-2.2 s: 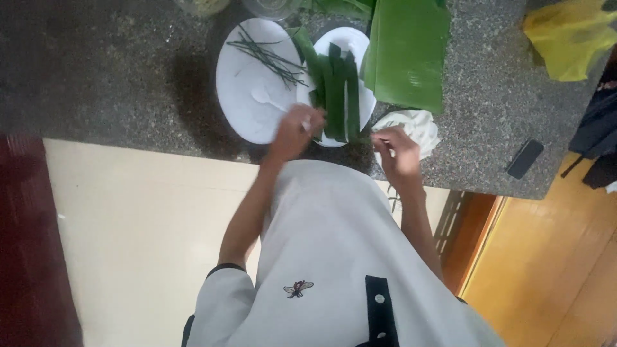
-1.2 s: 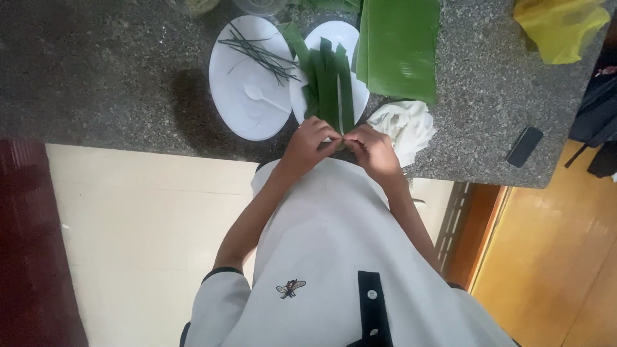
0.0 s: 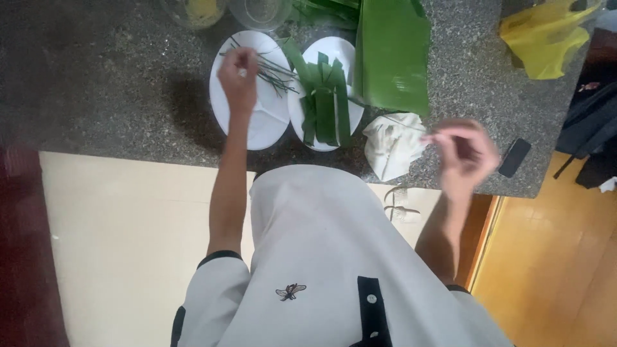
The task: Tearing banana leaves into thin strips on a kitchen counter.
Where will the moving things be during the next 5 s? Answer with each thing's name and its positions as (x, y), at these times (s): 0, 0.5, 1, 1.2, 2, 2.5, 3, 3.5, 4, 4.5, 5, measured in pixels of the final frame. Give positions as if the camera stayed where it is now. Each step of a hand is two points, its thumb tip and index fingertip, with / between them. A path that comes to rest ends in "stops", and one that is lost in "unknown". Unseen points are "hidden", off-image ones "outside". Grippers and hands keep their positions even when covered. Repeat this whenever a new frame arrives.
narrow banana leaf strip: (390, 121) (399, 130) (352, 136) (349, 137) (350, 142) (348, 148) (356, 113) (443, 137) (359, 135) (350, 152) (349, 151)
left hand: (254, 52)/(257, 53) (226, 61)/(209, 54) (352, 135)/(349, 135) (350, 136)/(348, 138) (348, 136)/(347, 137) (344, 140)/(343, 139) (285, 74)/(286, 76) (212, 55)/(206, 51) (355, 134)/(354, 133) (348, 150)/(346, 151) (346, 150)/(347, 149)
right hand: (440, 127)/(437, 132) (442, 133)/(440, 135) (358, 133)/(355, 132) (357, 134)/(352, 134) (355, 133)/(352, 137) (358, 136)/(351, 144) (424, 136)/(419, 142) (491, 142)/(490, 147) (363, 135)/(360, 131) (353, 149)/(352, 147) (353, 150)/(349, 145)

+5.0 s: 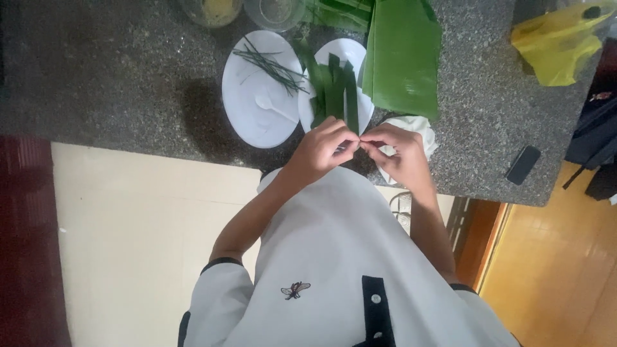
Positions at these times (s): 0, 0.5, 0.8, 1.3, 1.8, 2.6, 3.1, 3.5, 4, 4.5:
narrow banana leaf strip: (358, 145) (356, 146) (352, 149) (398, 121) (385, 128) (366, 137) (358, 135) (358, 134) (356, 136) (398, 119)
left hand: (355, 144)/(356, 143) (353, 143)/(354, 142) (350, 142)/(352, 140) (281, 65)/(282, 66) (227, 61)/(219, 55) (362, 139)/(366, 135) (360, 131)/(359, 131) (359, 127)/(359, 125) (356, 124)/(357, 124) (290, 66)/(292, 68)
right hand: (362, 144)/(358, 138) (362, 144)/(360, 142) (358, 144)/(356, 145) (487, 155)/(482, 156) (502, 148)/(497, 146) (369, 133)/(367, 133) (363, 129)/(363, 133) (367, 124)/(365, 131) (368, 126)/(362, 128) (457, 139)/(453, 142)

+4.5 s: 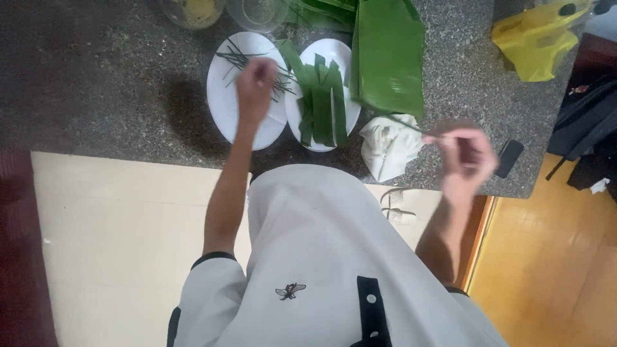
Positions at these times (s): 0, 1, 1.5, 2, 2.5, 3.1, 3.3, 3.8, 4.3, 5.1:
narrow banana leaf strip: (386, 115) (395, 125) (391, 124) (387, 123) (379, 125) (361, 134) (359, 134) (360, 135) (357, 141) (362, 124)
left hand: (276, 64)/(278, 67) (386, 105)/(396, 97) (387, 124)/(388, 120) (381, 124)/(384, 124) (380, 124)/(379, 127) (366, 124)/(368, 126) (366, 123)/(366, 126) (363, 126)/(363, 126) (363, 124)/(366, 124) (351, 110)/(355, 109)
right hand: (445, 133)/(440, 136) (426, 117)/(422, 117) (400, 122)/(394, 122) (392, 124)/(390, 124) (387, 124)/(385, 127) (378, 123)/(371, 128) (375, 123)/(371, 127) (371, 125)/(370, 127) (371, 125)/(370, 124) (394, 134)/(387, 133)

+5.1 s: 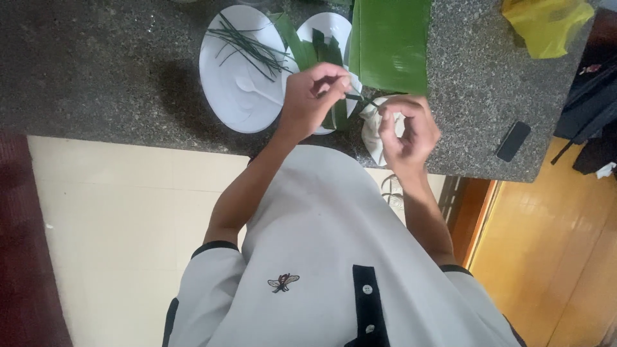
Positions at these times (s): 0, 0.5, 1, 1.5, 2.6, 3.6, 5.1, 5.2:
narrow banana leaf strip: (359, 98) (415, 91) (428, 88) (428, 111) (400, 79) (386, 78) (421, 84) (427, 85)
left hand: (347, 83)/(351, 82) (280, 42)/(285, 43) (231, 28)/(237, 28) (204, 55)/(199, 48) (372, 114)/(376, 99) (343, 78)/(346, 71) (336, 71)/(333, 71) (325, 67)/(324, 70)
right hand: (392, 109)/(385, 108) (498, 120)/(493, 118) (542, 126)/(528, 124) (512, 123)/(501, 129) (462, 57)/(451, 59) (456, 70)/(448, 69) (490, 93)/(485, 96) (502, 93)/(496, 95)

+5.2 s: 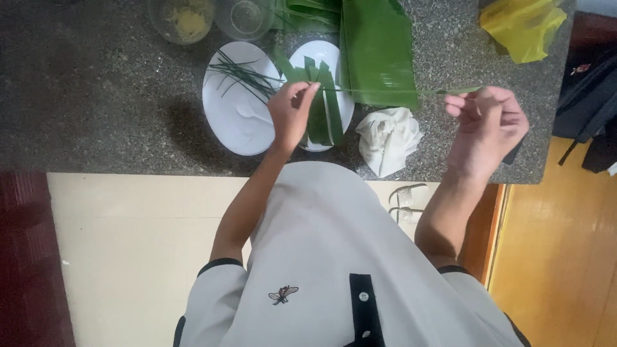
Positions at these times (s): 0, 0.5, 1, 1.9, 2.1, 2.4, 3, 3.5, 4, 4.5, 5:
narrow banana leaf strip: (410, 92) (433, 101) (266, 89) (237, 95) hidden hidden hidden hidden hidden hidden hidden
bunch of thin banana leaf strips: (246, 76) (246, 76) (246, 76) (248, 70) (247, 70) (257, 72) (249, 66) (277, 50) (305, 83) (327, 99) (323, 94)
thin banana leaf sliver: (330, 90) (304, 101) (263, 132) (203, 177) (198, 188) (191, 184) (190, 178) (210, 166) (232, 132) (269, 72) (259, 53)
left hand: (316, 86)/(315, 88) (300, 100)/(298, 104) (255, 148)/(255, 147) (197, 174)/(199, 172) (191, 185)/(194, 184) (182, 182)/(184, 181) (184, 175)/(187, 174) (207, 164)/(209, 163) (283, 94)/(281, 95) (266, 80)/(269, 79) (248, 56)/(250, 45)
right hand: (479, 92)/(474, 94) (483, 98)/(476, 104) (286, 80)/(284, 80) (251, 99)/(243, 52) (249, 80)/(243, 53) (259, 66)/(253, 66) (246, 61)/(242, 59) (270, 46)/(276, 49) (300, 87)/(301, 85) (331, 100)/(331, 99) (321, 92)/(307, 98)

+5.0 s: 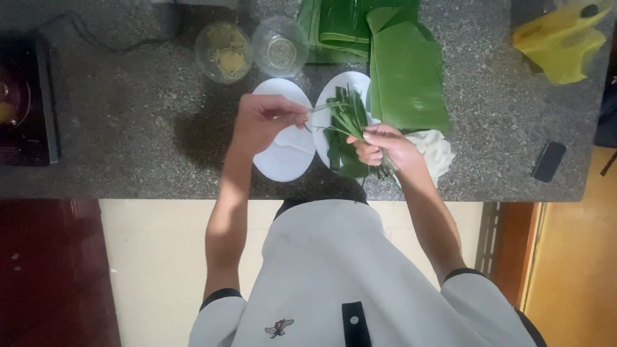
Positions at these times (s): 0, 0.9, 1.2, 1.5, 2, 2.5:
bunch of thin banana leaf strips: (364, 137) (355, 135) (354, 132) (353, 145) (392, 161) (413, 180)
thin banana leaf sliver: (314, 116) (293, 116) (327, 152) (366, 163) (408, 176) (382, 161)
left hand: (304, 118)/(306, 110) (282, 97)/(276, 89) (319, 148)/(318, 134) (379, 163)/(377, 153) (423, 173)/(424, 160) (388, 141)/(385, 136)
right hand: (364, 137)/(351, 143) (354, 133)/(345, 141) (356, 134)/(348, 138) (347, 141)/(342, 149) (392, 153)/(384, 157) (412, 175)/(403, 177)

